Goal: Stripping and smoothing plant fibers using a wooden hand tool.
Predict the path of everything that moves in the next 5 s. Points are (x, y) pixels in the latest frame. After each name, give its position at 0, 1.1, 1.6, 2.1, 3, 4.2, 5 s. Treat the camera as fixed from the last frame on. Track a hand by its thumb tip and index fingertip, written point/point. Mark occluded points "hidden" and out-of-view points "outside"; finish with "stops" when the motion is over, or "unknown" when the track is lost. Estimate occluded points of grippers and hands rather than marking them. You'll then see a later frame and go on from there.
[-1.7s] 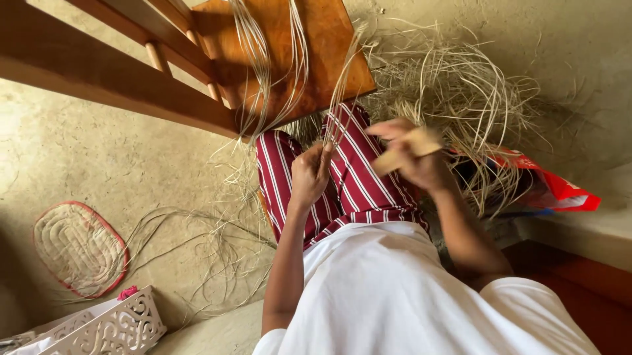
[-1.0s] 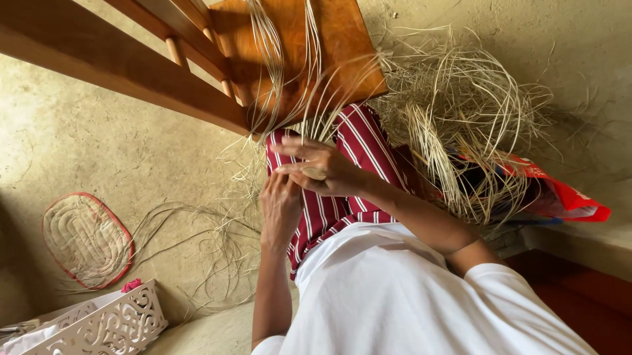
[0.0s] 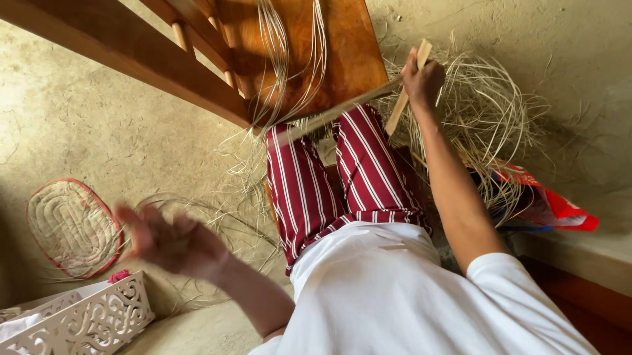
flat wooden scraping tool: (409, 87) (385, 90) (312, 132) (384, 75) (344, 118) (353, 112) (383, 86)
thin bunch of pale fiber strands: (336, 113) (311, 133) (294, 127) (289, 150) (322, 143) (316, 147) (331, 218)
left hand: (154, 253)/(147, 229) (238, 196)/(240, 197) (316, 151)/(316, 159) (214, 224)/(221, 226) (306, 169)/(312, 175) (341, 164)/(342, 172) (277, 314)/(268, 317)
right hand: (409, 54)/(401, 70) (362, 62)/(383, 72) (307, 126)/(317, 135) (376, 37)/(376, 60) (322, 93)/(348, 98) (335, 82)/(350, 99) (373, 47)/(380, 70)

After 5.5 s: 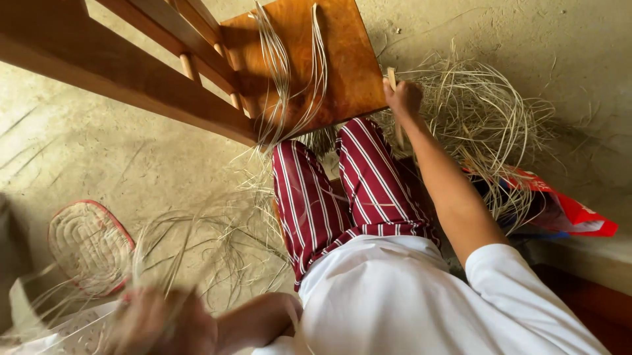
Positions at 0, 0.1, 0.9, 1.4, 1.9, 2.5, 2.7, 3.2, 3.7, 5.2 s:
flat wooden scraping tool: (395, 106) (385, 103) (340, 103) (295, 184) (409, 121) (393, 111) (391, 148) (400, 173) (480, 153) (416, 161)
thin bunch of pale fiber strands: (180, 269) (107, 286) (118, 271) (241, 184) (299, 169) (278, 96) (281, 96) (284, 85) (284, 85) hidden
thick bundle of long fiber strips: (474, 153) (474, 153) (474, 153) (474, 153) (474, 153) (474, 153) (474, 153) (474, 153) (474, 153) (424, 146)
right hand: (381, 81)/(393, 94) (373, 75)/(381, 93) (328, 104)/(339, 114) (287, 197)/(296, 196) (393, 93)/(393, 96) (365, 85)/(362, 104) (369, 141)/(368, 149) (394, 149)/(384, 155) (468, 159)/(471, 168) (411, 167)/(412, 169)

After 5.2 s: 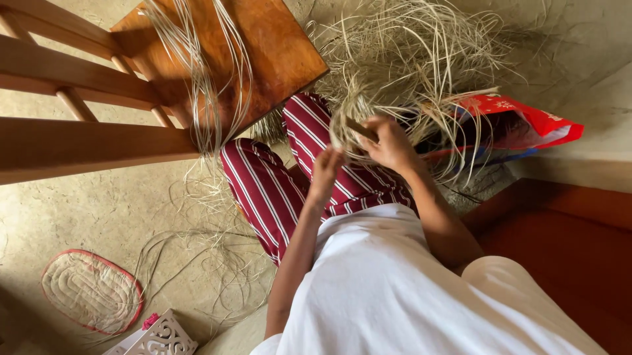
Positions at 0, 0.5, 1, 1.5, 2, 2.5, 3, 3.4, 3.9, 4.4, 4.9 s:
flat wooden scraping tool: (363, 131) (374, 149) (335, 192) (438, 101) (381, 115) (334, 218) (376, 146) (370, 128) (364, 134) (349, 159) (355, 142)
thin bunch of pale fiber strands: hidden hidden hidden (407, 85) (348, 85) (332, 155) (327, 132) (332, 117) (330, 135) (369, 95) (380, 91)
thick bundle of long fiber strips: (360, 118) (338, 120) (346, 140) (339, 150) (298, 207) stops
left hand: (342, 149)/(347, 150) (273, 124)/(281, 117) (332, 187)/(335, 176) (324, 169)/(333, 182) (315, 233)/(329, 218) (302, 172)/(289, 144) (309, 158)/(310, 156) (239, 128)/(205, 127) (315, 145)/(317, 139) (308, 147)/(311, 138) (315, 152)/(320, 145)
right hand: (360, 138)/(361, 140) (361, 152)/(364, 147) (325, 203)/(311, 193) (405, 96)/(431, 84) (368, 117)/(374, 118) (310, 221)/(304, 225) (350, 155)/(342, 139) (363, 145)/(362, 143) (362, 133)/(354, 133) (323, 148)/(326, 160) (328, 132)/(335, 141)

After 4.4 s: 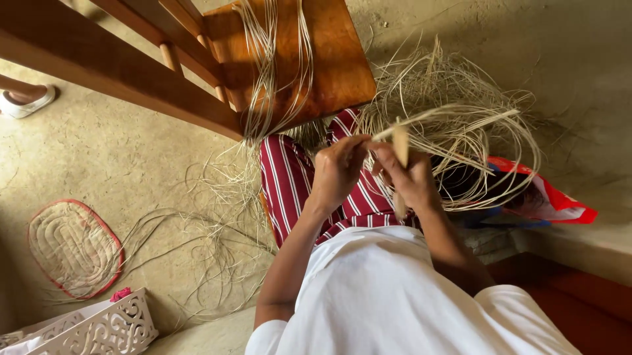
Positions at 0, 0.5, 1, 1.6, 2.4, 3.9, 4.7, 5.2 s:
flat wooden scraping tool: (400, 168) (404, 157) (401, 160) (395, 164) (372, 180) (446, 120) (481, 54) (398, 163)
thin bunch of pale fiber strands: (434, 116) (441, 118) (439, 119) (449, 118) (321, 130) (321, 138) (354, 129) (407, 112)
left hand: (366, 148)/(371, 141) (368, 155)/(375, 150) (367, 158)/(370, 156) (368, 165)/(367, 170) (325, 157)/(339, 158) (212, 169)/(219, 165) (329, 182)/(333, 181) (370, 179)/(372, 185)
right hand: (381, 151)/(377, 165) (383, 142)/(385, 153) (378, 150)/(381, 158) (379, 146)/(371, 147) (361, 149)/(352, 162) (453, 84)/(435, 94) (461, 54)/(477, 81) (385, 167)/(370, 147)

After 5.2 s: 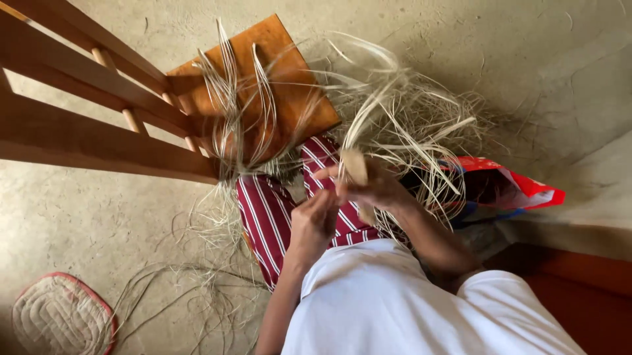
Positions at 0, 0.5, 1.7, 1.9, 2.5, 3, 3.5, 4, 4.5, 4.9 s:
flat wooden scraping tool: (357, 179) hidden (279, 174) (293, 142) (336, 99) (288, 201) (291, 126) (366, 74) (288, 181) (269, 190)
thin bunch of pale fiber strands: (355, 133) (259, 125) (291, 150) (289, 172) (244, 140) (266, 138) (268, 181) (247, 159) (269, 158) (275, 165)
left hand: (334, 199)/(337, 205) (246, 196)/(254, 202) (267, 190)/(270, 196) (284, 203)/(287, 221) (228, 201)/(241, 203) (256, 199)/(272, 217) (258, 217)/(271, 249) (249, 230)/(261, 221) (276, 208)/(279, 216) (285, 217)/(278, 235)

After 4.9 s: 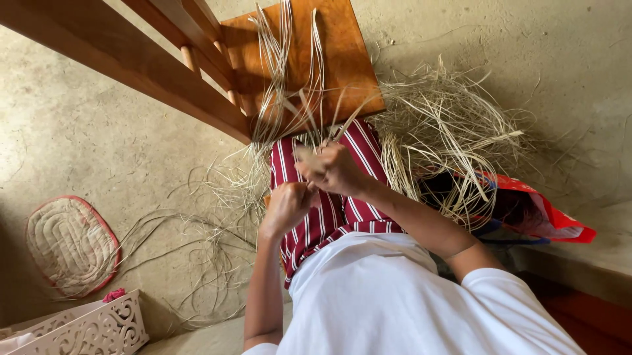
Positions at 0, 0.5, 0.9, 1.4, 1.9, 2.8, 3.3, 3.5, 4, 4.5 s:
flat wooden scraping tool: (311, 161) (390, 106) (327, 136) (390, 92) (306, 137) (313, 109) (311, 113) (328, 116) (366, 109) (334, 125)
thin bunch of pale fiber strands: (321, 138) (326, 138) (284, 133) (298, 165) (269, 139) (270, 115) (274, 122) (280, 127) (267, 146) (293, 133)
left hand: (318, 192)/(307, 208) (102, 293)/(102, 260) (317, 157)/(317, 147) (229, 214)/(235, 220) (312, 174)/(311, 166) (306, 140)/(304, 116) (313, 146)/(316, 142) (311, 143)/(314, 153) (208, 166)/(214, 170) (324, 150)/(325, 163)
right hand: (299, 169)/(309, 176) (386, 84)/(383, 105) (310, 138)/(326, 153) (364, 78)/(384, 94) (297, 145)/(312, 153) (304, 123)/(316, 120) (302, 122)/(316, 127) (307, 102)/(324, 119) (352, 91)/(363, 106) (315, 115)/(330, 129)

